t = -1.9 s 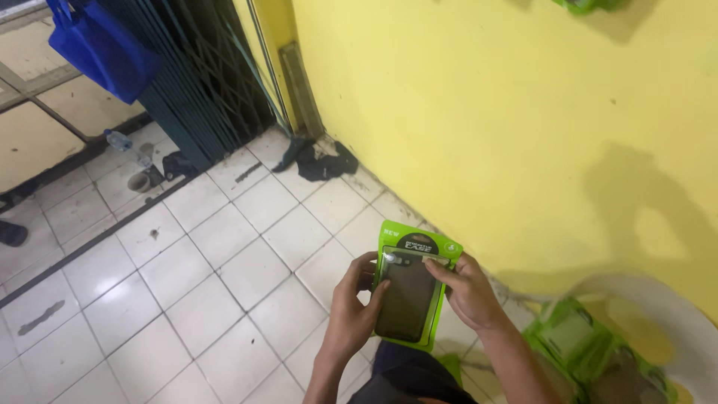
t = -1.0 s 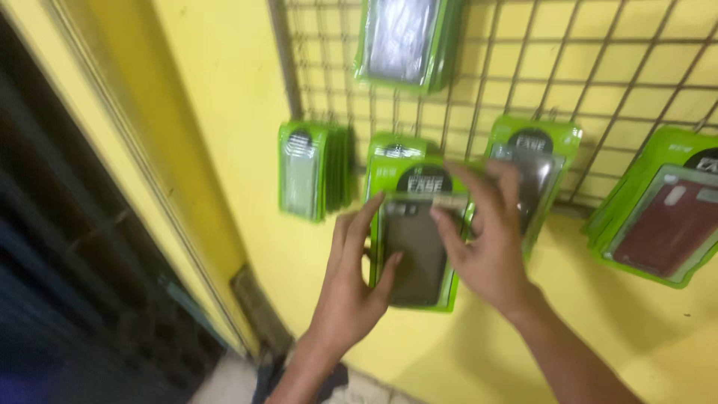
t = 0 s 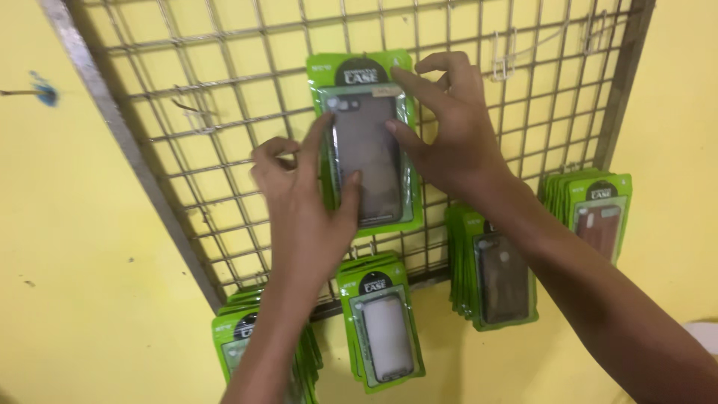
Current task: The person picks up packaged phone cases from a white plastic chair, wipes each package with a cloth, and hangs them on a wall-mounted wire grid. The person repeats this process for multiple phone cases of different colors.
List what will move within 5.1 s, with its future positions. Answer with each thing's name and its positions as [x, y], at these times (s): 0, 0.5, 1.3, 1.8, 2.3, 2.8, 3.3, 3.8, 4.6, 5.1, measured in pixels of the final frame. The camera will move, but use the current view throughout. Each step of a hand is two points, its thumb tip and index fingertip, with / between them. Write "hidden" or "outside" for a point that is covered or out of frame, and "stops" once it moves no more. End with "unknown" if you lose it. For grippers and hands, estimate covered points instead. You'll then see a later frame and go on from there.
left hand: [352, 180]/[327, 116] [478, 381]/[480, 346] outside outside outside outside outside outside outside outside
right hand: [391, 127]/[392, 71] [499, 346]/[493, 320] outside outside outside outside outside outside outside outside

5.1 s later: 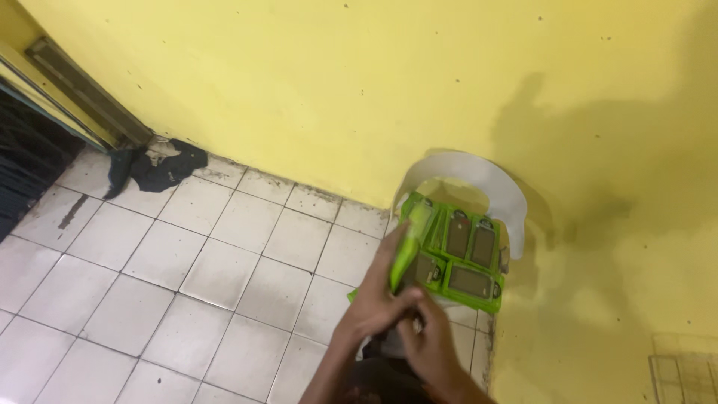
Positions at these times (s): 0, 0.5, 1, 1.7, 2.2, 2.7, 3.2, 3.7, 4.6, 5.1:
clear black-edged phone case in green package: [408, 247] [366, 224] [360, 246] [393, 262] [399, 257] [418, 276] [394, 237] [218, 238] outside outside
gray-brown wiping cloth: [393, 314] [358, 251] [470, 229] [420, 264] [455, 286] [438, 255] [464, 250] stops
left hand: [418, 286]/[399, 228] [332, 239]/[382, 221] [367, 244]/[366, 228] [377, 239]/[406, 237] [394, 231]/[410, 236] [408, 246]/[424, 252] [415, 264]/[392, 220] [172, 224]/[166, 220] outside outside
right hand: [398, 315]/[396, 291] [362, 291]/[365, 247] [461, 254]/[462, 237] [412, 300]/[429, 252] [462, 281]/[461, 281] [451, 264]/[457, 256] [399, 234]/[393, 243] [217, 214]/[214, 224] outside outside

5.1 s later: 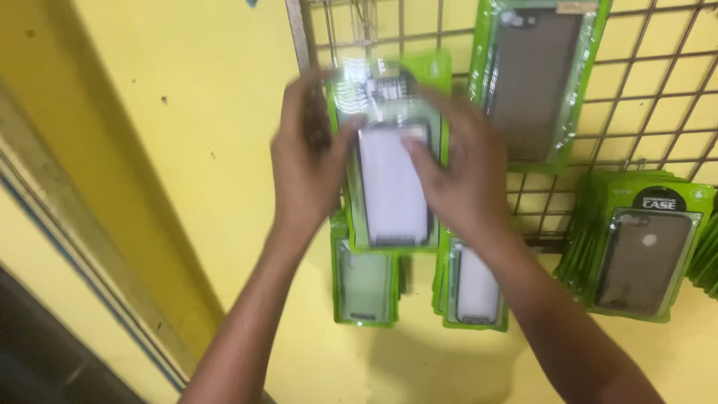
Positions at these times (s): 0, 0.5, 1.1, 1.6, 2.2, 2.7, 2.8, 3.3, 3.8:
clear black-edged phone case in green package: [393, 163] [407, 87] [377, 58] hidden hidden hidden hidden hidden hidden
left hand: [362, 122]/[333, 75] [385, 35]/[376, 2] [413, 195]/[412, 154] outside outside outside outside outside outside
right hand: [407, 141]/[419, 81] [427, 57]/[434, 9] [470, 255]/[467, 211] outside outside outside outside outside outside

